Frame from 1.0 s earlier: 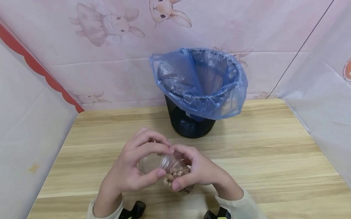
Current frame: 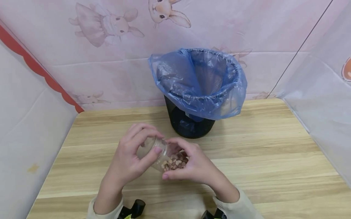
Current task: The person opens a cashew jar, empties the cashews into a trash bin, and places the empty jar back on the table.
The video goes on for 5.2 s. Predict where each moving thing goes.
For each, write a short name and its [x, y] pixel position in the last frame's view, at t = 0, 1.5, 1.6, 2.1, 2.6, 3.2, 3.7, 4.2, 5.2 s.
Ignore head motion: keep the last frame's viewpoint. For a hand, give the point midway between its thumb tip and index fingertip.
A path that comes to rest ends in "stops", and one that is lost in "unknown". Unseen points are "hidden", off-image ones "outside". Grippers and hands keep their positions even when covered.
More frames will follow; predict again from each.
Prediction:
clear round jar lid: [150, 148] [137, 137] [137, 137] [134, 135] [133, 135] [130, 133] [133, 135] [133, 135] [134, 137]
left hand: [160, 142] [136, 142] [136, 139] [137, 129] [141, 129] [138, 128] [141, 131] [140, 132] [140, 135]

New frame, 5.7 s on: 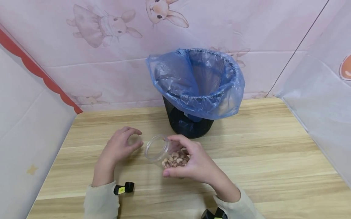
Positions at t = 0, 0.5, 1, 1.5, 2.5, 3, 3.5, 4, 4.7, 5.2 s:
clear plastic jar: [167, 154] [167, 154] [167, 153] [167, 153] [172, 151] [174, 151] [176, 150] [183, 142] [205, 129] [235, 92]
bunch of cashews: [177, 159] [176, 159] [176, 159] [176, 159] [181, 157] [183, 157] [186, 157] [190, 151] [208, 140] [242, 104]
left hand: [140, 138] [141, 142] [142, 144] [142, 146] [138, 114] [161, 77] [173, 88] [174, 92] [176, 95] [178, 95]
right hand: [163, 155] [163, 155] [163, 155] [163, 155] [167, 153] [169, 153] [172, 152] [178, 145] [199, 131] [229, 97]

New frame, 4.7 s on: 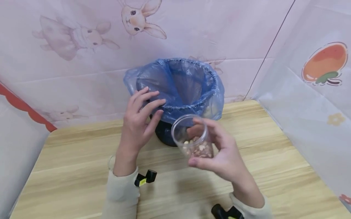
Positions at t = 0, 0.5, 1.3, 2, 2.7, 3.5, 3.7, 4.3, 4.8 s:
clear plastic jar: [193, 137] [217, 99] [215, 81] [215, 76] [217, 76] [217, 76] [217, 76] [216, 76] [214, 77]
bunch of cashews: [197, 148] [225, 110] [226, 89] [227, 80] [228, 77] [225, 78] [221, 79] [218, 80] [216, 81]
right hand: [188, 141] [212, 104] [209, 85] [209, 79] stops

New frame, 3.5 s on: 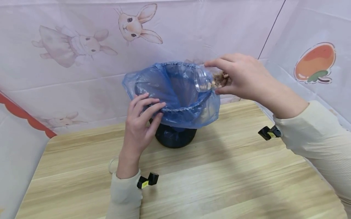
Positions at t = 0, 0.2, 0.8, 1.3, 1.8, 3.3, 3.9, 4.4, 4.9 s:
clear plastic jar: [213, 78] [213, 78] [211, 79] [210, 79] [209, 79] [206, 81] stops
bunch of cashews: [220, 80] [216, 82] [213, 82] [211, 83] [209, 83] [206, 85] stops

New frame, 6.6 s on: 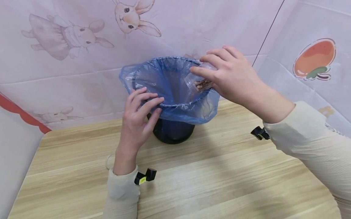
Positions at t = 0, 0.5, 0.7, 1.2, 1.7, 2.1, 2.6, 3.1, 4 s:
right hand: [198, 74] [197, 72] [196, 71] [195, 74] [190, 78] [188, 79] [191, 76] [194, 73] [203, 74]

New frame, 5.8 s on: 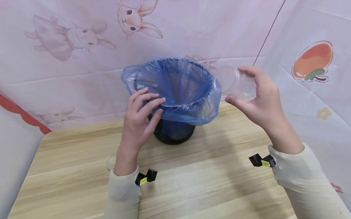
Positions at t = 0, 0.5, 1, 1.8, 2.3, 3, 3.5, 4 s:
clear plastic jar: [235, 83] [239, 89] [242, 95] [239, 104] [234, 110] [231, 115] [228, 119] [226, 124]
right hand: [230, 85] [234, 90] [237, 95] [234, 103] [230, 109] [228, 114] [225, 118] [223, 121]

